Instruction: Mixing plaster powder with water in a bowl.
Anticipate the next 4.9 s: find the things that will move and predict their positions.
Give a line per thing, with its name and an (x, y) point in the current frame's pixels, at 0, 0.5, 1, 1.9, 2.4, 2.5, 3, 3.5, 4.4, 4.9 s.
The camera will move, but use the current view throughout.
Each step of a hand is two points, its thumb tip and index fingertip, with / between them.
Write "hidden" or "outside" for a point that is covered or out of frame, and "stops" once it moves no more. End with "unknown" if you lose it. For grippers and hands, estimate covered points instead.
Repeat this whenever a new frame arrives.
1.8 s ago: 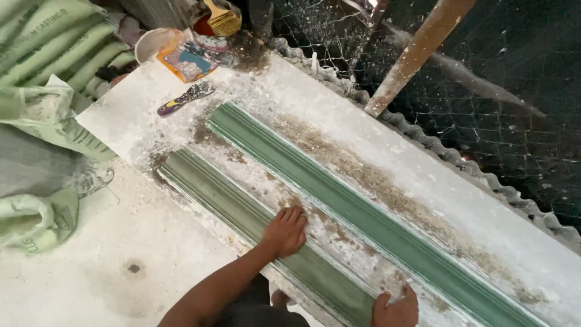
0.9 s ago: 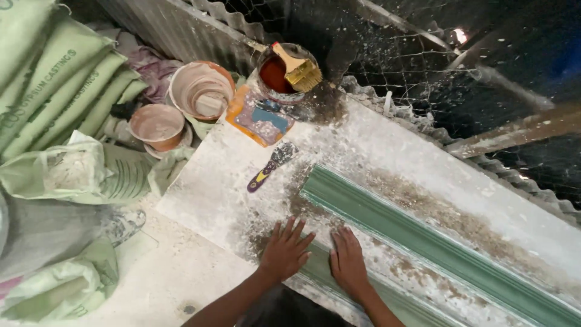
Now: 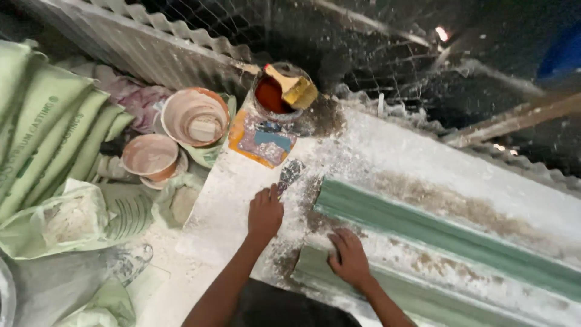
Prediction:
putty knife with purple and yellow handle: (283, 183) (293, 220) (279, 231) (246, 217) (252, 217) (252, 211) (247, 213) (240, 211) (244, 201) (247, 207)
putty knife with blue and black handle: (275, 128) (275, 128) (276, 129) (231, 210) (244, 221) (238, 207) (235, 214) (235, 217) (234, 198) (246, 207)
left hand: (281, 204)/(273, 185) (283, 236)/(277, 239) (268, 126)/(267, 126) (245, 235)/(242, 216) (262, 250)/(253, 226) (260, 232)/(246, 209) (257, 238)/(238, 219) (260, 249)/(247, 219) (257, 230)/(241, 206) (267, 232)/(246, 213)
right hand: (332, 255)/(332, 235) (293, 228)/(283, 227) (285, 243)/(286, 246) (257, 225)/(255, 233) (261, 222)/(263, 219) (258, 232)/(268, 220) (257, 229)/(258, 229) (249, 222)/(250, 232) (260, 230)/(268, 223) (292, 245)/(295, 237)

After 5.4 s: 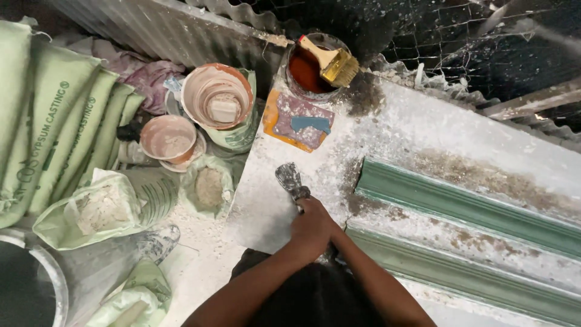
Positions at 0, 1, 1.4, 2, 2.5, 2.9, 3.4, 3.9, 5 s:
putty knife with purple and yellow handle: (295, 190) (294, 179) (309, 193) (307, 187) (306, 187) (303, 192) (303, 188) (307, 197) (308, 194)
putty knife with blue and black handle: (302, 196) (302, 168) (300, 184) (296, 183) (308, 190) (307, 195) (312, 183) (318, 197) (310, 202)
left hand: (313, 213)/(297, 193) (310, 193)/(299, 172) (302, 218)/(297, 190) (315, 204)/(297, 183) (325, 214)/(309, 193) (323, 212)/(303, 189) (320, 204)/(309, 187) (315, 215)/(311, 201) (319, 227)/(312, 202)
right hand: (345, 221)/(342, 213) (311, 201)/(306, 196) (305, 206)/(318, 199) (305, 217)/(315, 200) (307, 213)/(314, 201) (305, 210)/(311, 199) (306, 206)/(310, 197) (305, 207)/(308, 200) (309, 208)/(313, 203)

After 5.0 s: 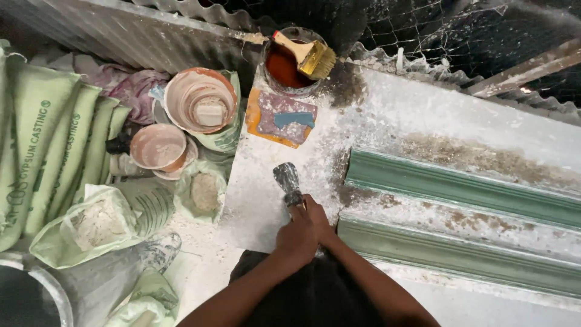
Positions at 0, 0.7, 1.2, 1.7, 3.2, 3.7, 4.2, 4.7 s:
putty knife with purple and yellow handle: (293, 193) (314, 199) (268, 180) (282, 195) (296, 225) (269, 216) (235, 206) (193, 194)
putty knife with blue and black handle: (293, 201) (283, 121) (276, 118) stops
large orange plaster-coated bowl: (201, 101) (201, 101) (201, 101) (207, 117) (233, 189) (234, 181) (229, 198) (229, 198)
white plastic scoop cup: (209, 115) (209, 115) (209, 115) (209, 115) (209, 115) (242, 162) (253, 155) (333, 115)
left hand: (307, 225)/(298, 201) (276, 138)/(281, 123) (257, 187)/(257, 181) (219, 149)/(221, 148) (241, 233)/(209, 232) (299, 233)/(297, 227) (273, 274)/(283, 264) (202, 206)/(192, 187)
right hand: (295, 207)/(299, 202) (316, 207)/(315, 216) (270, 200)/(276, 193) (281, 205)/(286, 196) (315, 207)/(319, 208) (249, 190)/(238, 161) (256, 185)/(247, 151) (331, 139)/(330, 127)

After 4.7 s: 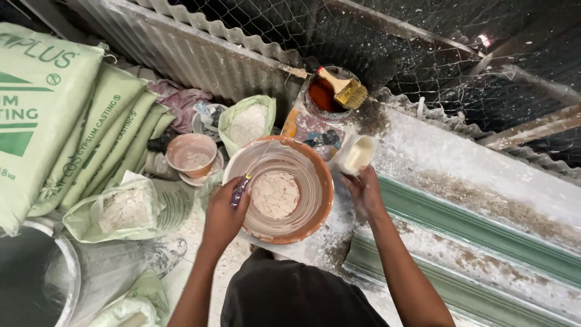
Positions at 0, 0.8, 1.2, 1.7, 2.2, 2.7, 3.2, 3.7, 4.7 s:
putty knife with purple and yellow handle: (247, 180) (263, 174) (268, 186) (298, 167) (303, 171) (292, 164) (291, 172) (285, 173) (281, 159)
white plastic scoop cup: (356, 153) (344, 157) (321, 155) (323, 152) (326, 156) (319, 157) (318, 158) (310, 163) (313, 154)
left hand: (248, 194)/(243, 177) (261, 188)/(254, 178) (265, 198)/(261, 183) (284, 193)/(284, 166) (289, 192)/(291, 174) (278, 187)/(281, 169) (281, 188)/(283, 175) (272, 190)/(278, 183) (270, 189)/(272, 162)
right hand: (359, 165)/(358, 157) (345, 182)/(347, 158) (317, 172)/(327, 144) (314, 171)/(329, 142) (317, 175)/(329, 140) (302, 175)/(312, 150) (302, 176)/(311, 153) (297, 182)/(303, 150) (298, 173)/(305, 147)

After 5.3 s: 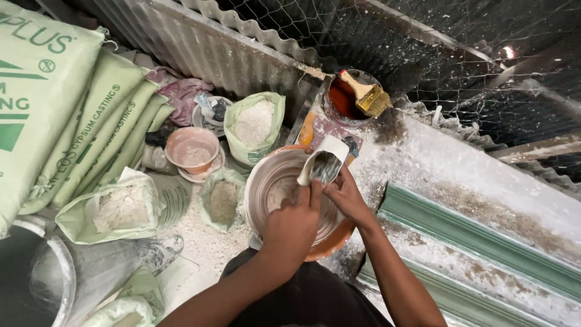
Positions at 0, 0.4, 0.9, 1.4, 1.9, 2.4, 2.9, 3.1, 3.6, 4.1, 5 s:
putty knife with purple and yellow handle: (319, 177) (318, 176) (310, 188) (287, 176) (288, 203) (269, 198) (284, 205) (244, 168) (253, 147) hidden hidden
large orange plaster-coated bowl: (300, 203) (300, 203) (300, 203) (300, 203) (300, 203) (300, 203) (300, 203) (300, 203) (300, 203) (322, 204) (330, 220)
white plastic scoop cup: (324, 161) (321, 158) (322, 165) (315, 169) (331, 159) (317, 174) (320, 175) (382, 160) (373, 187) hidden hidden
left hand: (305, 207)/(309, 176) (300, 201)/(304, 179) (305, 205)/(306, 191) (276, 202)/(276, 175) (275, 226)/(275, 203) (268, 223)/(259, 199) (276, 225)/(273, 202) (250, 188)/(240, 179) (257, 165)/(252, 167) (286, 166)/(284, 154) (323, 173)/(323, 158)
right hand: (320, 188)/(323, 160) (317, 188)/(324, 159) (316, 191)/(324, 167) (325, 176)/(320, 166) (326, 189)/(341, 151) (313, 198)/(326, 169) (330, 193)/(340, 160) (384, 161)/(408, 151) (369, 170)/(378, 169) (366, 190)/(364, 178) (326, 175)/(319, 153)

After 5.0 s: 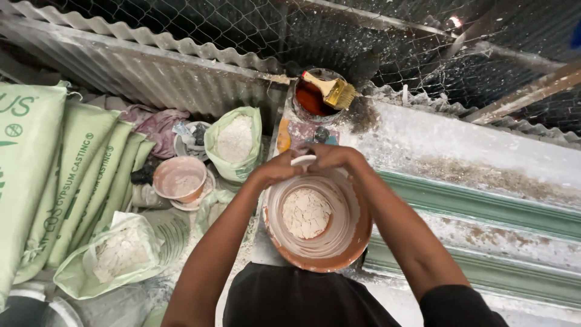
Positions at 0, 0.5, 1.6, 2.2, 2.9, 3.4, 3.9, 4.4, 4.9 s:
large orange plaster-coated bowl: (318, 213) (316, 216) (318, 218) (313, 218) (317, 216) (328, 219) (319, 220) (331, 220) (316, 215)
left hand: (305, 169)/(302, 155) (295, 173)/(300, 158) (304, 178)/(298, 160) (298, 187)/(301, 171) (265, 182)/(266, 171) (293, 209)/(293, 178) (249, 196)/(262, 187) (293, 187)/(302, 174) (258, 189)/(244, 173)
right hand: (307, 172)/(297, 152) (307, 173)/(311, 166) (345, 184)/(330, 162) (342, 177)/(329, 167) (356, 224)/(361, 205) (360, 218)/(371, 197) (364, 227)/(366, 201) (377, 213)/(391, 199) (360, 195)/(358, 179)

